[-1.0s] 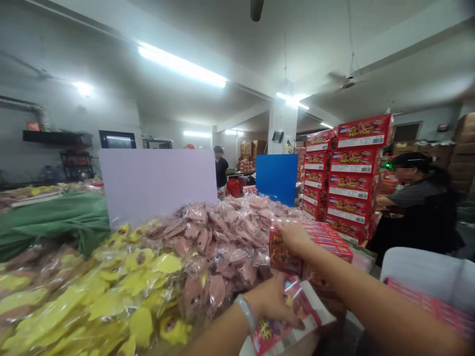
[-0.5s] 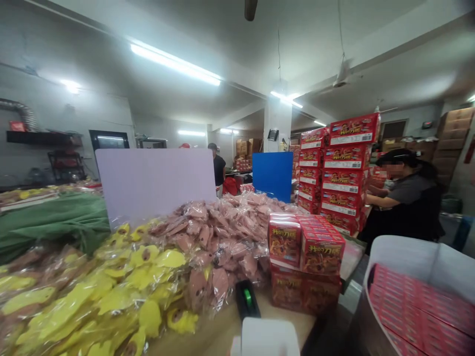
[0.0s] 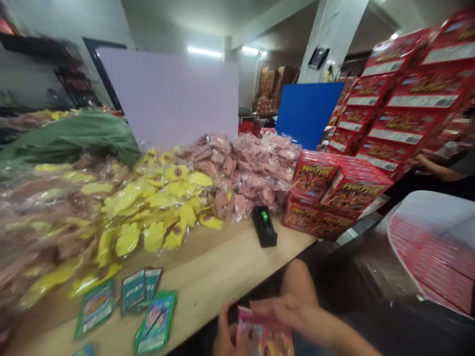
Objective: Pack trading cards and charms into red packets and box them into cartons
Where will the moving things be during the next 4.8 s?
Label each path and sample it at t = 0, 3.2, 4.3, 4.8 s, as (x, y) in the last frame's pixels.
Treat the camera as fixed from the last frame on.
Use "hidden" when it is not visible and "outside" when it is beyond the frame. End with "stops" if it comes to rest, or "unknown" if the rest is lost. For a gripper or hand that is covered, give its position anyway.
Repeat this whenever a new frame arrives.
red printed packet with white flap: (263, 336) (231, 250) stops

